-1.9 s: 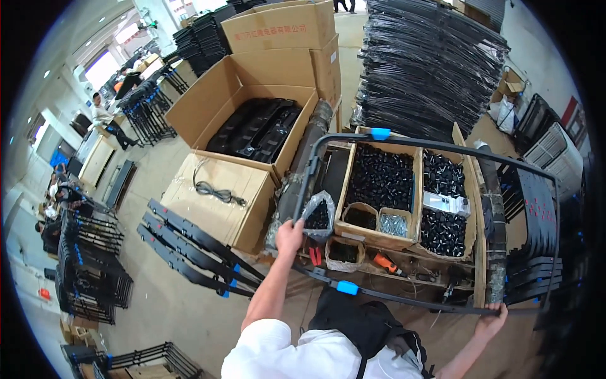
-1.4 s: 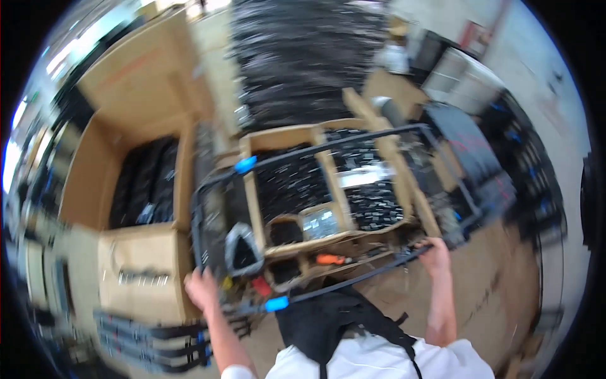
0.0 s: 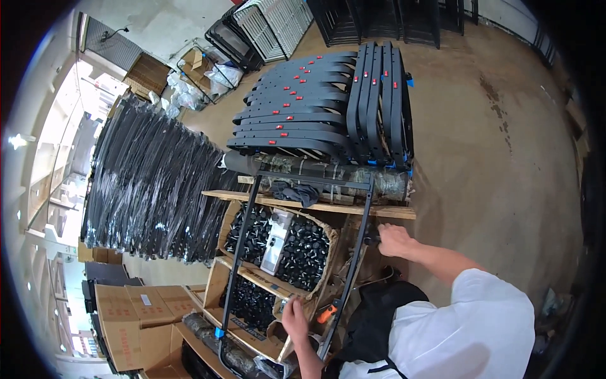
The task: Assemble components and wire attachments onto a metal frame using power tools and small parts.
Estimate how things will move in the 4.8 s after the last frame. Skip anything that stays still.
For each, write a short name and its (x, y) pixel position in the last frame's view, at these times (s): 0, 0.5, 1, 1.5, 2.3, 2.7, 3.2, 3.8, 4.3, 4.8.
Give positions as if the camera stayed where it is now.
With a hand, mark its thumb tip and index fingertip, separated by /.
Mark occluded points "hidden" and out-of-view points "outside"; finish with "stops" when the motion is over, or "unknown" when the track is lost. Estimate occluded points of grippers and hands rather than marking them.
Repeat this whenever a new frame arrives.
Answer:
pneumatic drill with air hose: (375, 239) (398, 195) (374, 178) (374, 177) (378, 175) (311, 163) (236, 157) (237, 162) (240, 161) (219, 199)
left hand: (296, 303)/(297, 298) (363, 177)/(370, 170) (367, 158)/(372, 158) (368, 164)/(373, 164) (378, 157)/(383, 160) (304, 147)/(311, 150) (228, 147)/(233, 147) (230, 153)/(236, 153) (229, 151)/(237, 152) (210, 190)/(215, 189)
right hand: (383, 242)/(384, 232) (408, 207)/(416, 202) (384, 189)/(394, 194) (383, 190)/(396, 194) (384, 198)/(391, 196) (315, 180)/(329, 175) (242, 163)/(250, 161) (243, 168)/(253, 165) (249, 167)/(255, 165) (223, 206)/(231, 202)

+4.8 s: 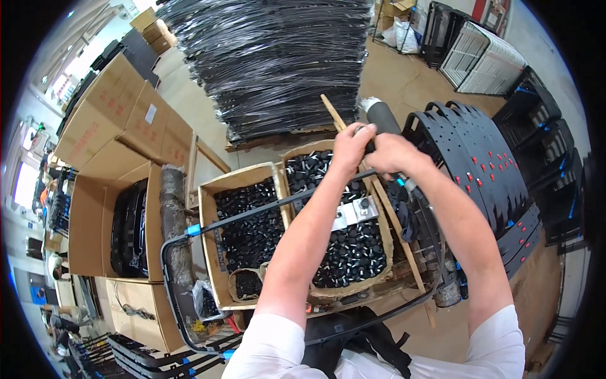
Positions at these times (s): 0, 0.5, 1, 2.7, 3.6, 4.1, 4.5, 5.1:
pneumatic drill with air hose: (370, 147) (279, 177) (280, 180) (340, 323) (331, 354) (334, 350) (321, 347) (315, 358)
left hand: (372, 128)/(374, 132) (277, 157)/(283, 161) (277, 161)/(284, 164) (345, 310)/(348, 308) (336, 343)/(338, 338) (334, 343)/(336, 336) (318, 339)/(321, 338) (316, 353)/(314, 352)
right hand: (371, 160)/(376, 164) (282, 192)/(296, 196) (283, 197)/(296, 199) (339, 334)/(358, 331) (335, 366)/(348, 359) (334, 367)/(344, 357) (324, 361)/(329, 353) (319, 369)/(324, 356)

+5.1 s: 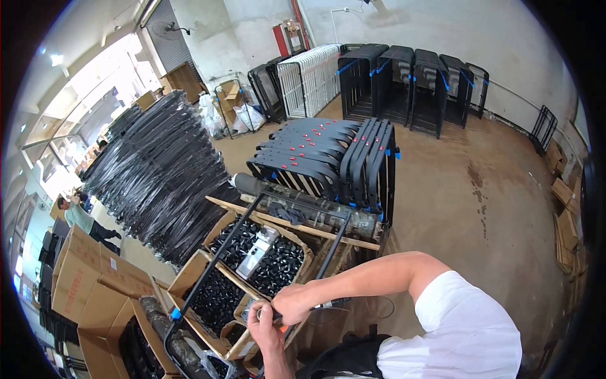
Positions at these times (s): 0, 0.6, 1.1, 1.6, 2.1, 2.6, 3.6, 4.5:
pneumatic drill with air hose: (274, 315) (242, 339) (215, 343) (211, 341) (209, 338) (207, 337) (207, 341) (213, 329)
left hand: (264, 306)/(266, 308) (228, 329)/(242, 330) (205, 336)/(214, 340) (203, 335)/(212, 341) (201, 332)/(207, 339) (200, 330)/(204, 338) (204, 333)/(208, 343) (208, 324)/(211, 336)
right hand: (285, 322)/(285, 314) (254, 342)/(234, 329) (227, 346)/(209, 334) (222, 344)/(209, 331) (220, 343)/(203, 327) (218, 341)/(203, 328) (221, 345)/(210, 338) (225, 336)/(215, 323)

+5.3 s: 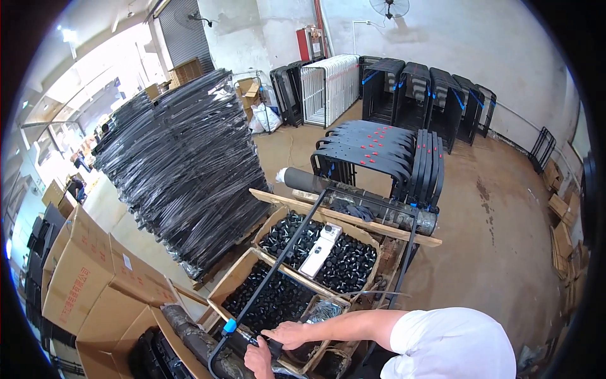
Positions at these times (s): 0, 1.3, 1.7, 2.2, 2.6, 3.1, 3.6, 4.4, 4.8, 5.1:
pneumatic drill with air hose: (269, 346) (269, 347) (277, 354) (330, 353) (385, 369) outside outside outside outside outside
left hand: (259, 337)/(256, 350) (263, 337)/(259, 349) (268, 341)/(263, 353) (325, 342)/(318, 341) (383, 365)/(381, 368) outside outside outside outside outside
right hand: (285, 344)/(263, 330) (287, 347)/(271, 342) (297, 351)/(281, 346) (353, 352)/(341, 344) (402, 367)/(389, 362) outside outside outside outside outside

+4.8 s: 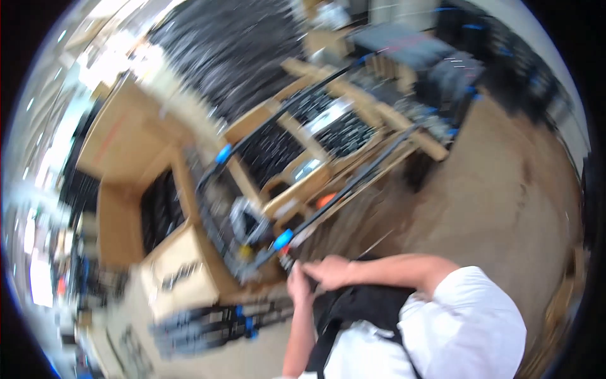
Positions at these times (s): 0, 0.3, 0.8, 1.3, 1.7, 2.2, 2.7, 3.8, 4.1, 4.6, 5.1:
pneumatic drill with air hose: (303, 275) (304, 280) (306, 282) (317, 276) (317, 275) (315, 273) (313, 271) (323, 284) (346, 253) (388, 166) (385, 161)
left hand: (297, 264)/(305, 265) (295, 266)/(301, 269) (298, 270)/(305, 274) (309, 264)/(316, 269) (308, 264)/(316, 268) (306, 261)/(312, 265) (304, 257)/(311, 262) (318, 268)/(327, 274) (342, 250)/(341, 253) (347, 164)/(348, 165) (349, 147)/(346, 145)
right hand: (320, 284)/(307, 269) (322, 284)/(311, 277) (326, 289)/(314, 280) (336, 285)/(323, 267) (336, 283)/(323, 264) (333, 281)/(319, 258) (332, 277)/(318, 261) (342, 289)/(328, 275) (360, 267)/(354, 245) (390, 182)/(391, 167) (393, 179)/(393, 173)

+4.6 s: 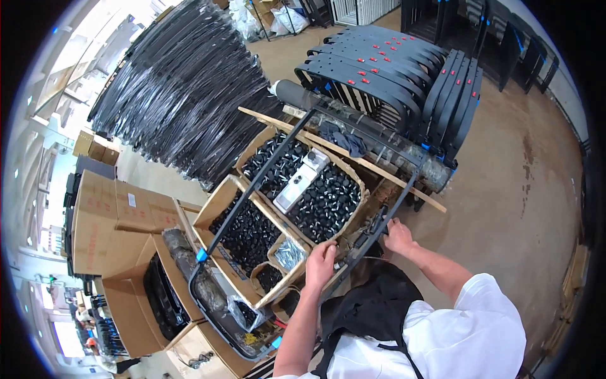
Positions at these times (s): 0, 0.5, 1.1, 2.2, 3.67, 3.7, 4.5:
black threaded foot knob: hidden hidden (321, 205) (308, 113) stops
black threaded foot knob: hidden hidden (336, 201) (391, 188) (418, 164) stops
left hand: (332, 248)/(334, 244) (334, 203)/(330, 199) (324, 206)/(320, 202) (306, 115)/(306, 107) stops
right hand: (385, 238)/(386, 219) (389, 235)/(388, 225) (339, 210)/(336, 207) (390, 196)/(388, 188) (413, 168)/(424, 170) (413, 169)/(425, 170) (413, 170)/(426, 164)

